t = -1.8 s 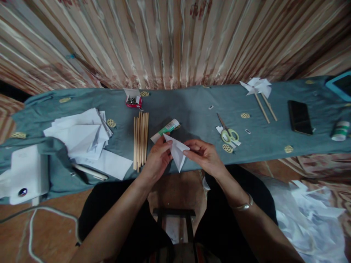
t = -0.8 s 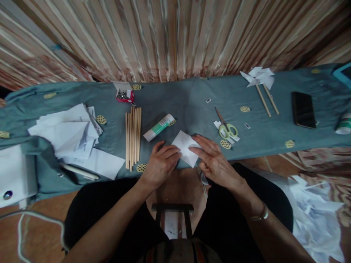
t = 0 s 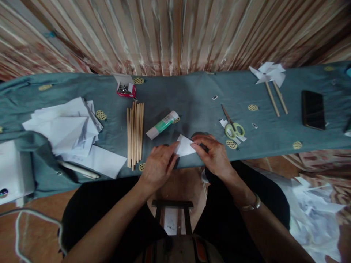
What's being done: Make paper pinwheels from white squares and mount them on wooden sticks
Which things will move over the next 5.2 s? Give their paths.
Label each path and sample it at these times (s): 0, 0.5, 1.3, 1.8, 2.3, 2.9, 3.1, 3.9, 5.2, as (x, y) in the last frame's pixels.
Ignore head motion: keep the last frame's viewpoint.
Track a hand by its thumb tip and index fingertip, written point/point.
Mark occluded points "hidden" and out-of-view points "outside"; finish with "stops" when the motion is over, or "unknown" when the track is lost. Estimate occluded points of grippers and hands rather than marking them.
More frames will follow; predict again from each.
small creased white paper square: (185, 147) (181, 143) (182, 143) (185, 145) (184, 146) (185, 144) (190, 134) (186, 148) (163, 123)
green-handled scissors: (232, 126) (232, 126) (232, 126) (232, 126) (232, 126) (232, 126) (232, 126) (232, 126) (202, 145)
left hand: (176, 155)/(179, 144) (184, 168)/(192, 154) (182, 169)/(190, 153) (176, 168)/(184, 154) (166, 174)/(173, 157) (161, 176)/(165, 161) (163, 172)/(162, 154) (180, 151)/(176, 140) (157, 126)/(154, 116)
right hand: (192, 145)/(191, 146) (190, 142)/(191, 146) (189, 141)/(190, 145) (200, 149)/(200, 141) (208, 146)/(199, 140) (199, 145)/(200, 147) (205, 143)/(204, 143) (208, 144)/(204, 144) (211, 153)/(194, 143)

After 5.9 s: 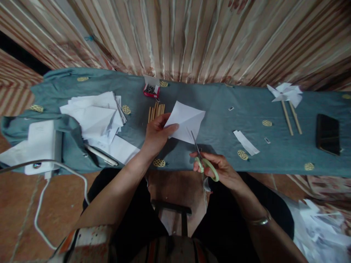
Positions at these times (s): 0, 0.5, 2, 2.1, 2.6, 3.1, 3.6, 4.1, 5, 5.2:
small creased white paper square: (185, 123) (186, 124) (189, 127) (189, 128) (189, 128) (185, 123) (201, 152) (201, 137) (183, 125) (182, 123)
green-handled scissors: (201, 157) (200, 158) (200, 156) (200, 156) (199, 157) (203, 162) (233, 140) (226, 138) (208, 150) (204, 164)
left hand: (181, 126)/(178, 117) (182, 127)/(179, 119) (184, 130)/(180, 122) (184, 130)/(180, 122) (185, 131)/(180, 122) (181, 127)/(178, 119) (197, 152)/(196, 139) (196, 141)/(195, 130) (187, 130)/(182, 124) (185, 128)/(181, 125)
right hand: (201, 172)/(190, 157) (201, 173)/(190, 158) (196, 168)/(190, 160) (196, 168)/(190, 159) (196, 168)/(191, 160) (205, 177)/(194, 166) (217, 150)/(218, 135) (209, 146)/(214, 139) (202, 156)/(196, 152) (202, 173)/(193, 166)

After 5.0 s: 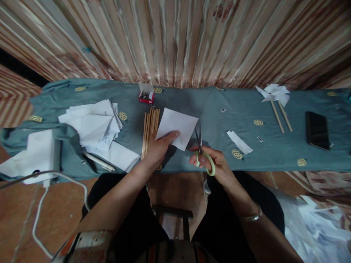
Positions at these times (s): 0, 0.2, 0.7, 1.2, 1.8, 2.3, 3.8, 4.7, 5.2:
small creased white paper square: (177, 129) (176, 127) (179, 128) (179, 129) (179, 130) (181, 131) (183, 132) (195, 152) (194, 149)
green-handled scissors: (201, 151) (198, 164) (194, 163) (193, 163) (193, 162) (194, 162) (194, 162) (222, 139) (219, 141)
left hand: (181, 133)/(176, 128) (178, 131)/(175, 128) (180, 134)/(178, 132) (181, 134)/(178, 132) (180, 136)/(177, 132) (181, 137)/(178, 133) (183, 140)/(180, 136) (195, 157)/(190, 154) (191, 152)/(189, 147)
right hand: (195, 157)/(190, 154) (196, 174)/(189, 167) (192, 172)/(185, 168) (191, 171)/(185, 168) (189, 171)/(186, 167) (188, 171)/(186, 167) (187, 172)/(186, 166) (211, 147)/(208, 138) (205, 148)/(208, 143)

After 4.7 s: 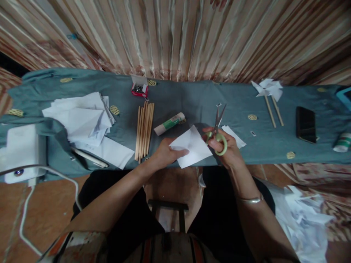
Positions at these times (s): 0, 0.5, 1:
small creased white paper square: (190, 147) (189, 144) (177, 126)
green-handled scissors: (217, 133) (214, 135) (205, 144)
left hand: (190, 152)/(185, 149) (186, 147)/(184, 142) (174, 129)/(171, 124)
right hand: (206, 141)/(203, 132) (200, 143)/(203, 138) (203, 151)/(194, 145)

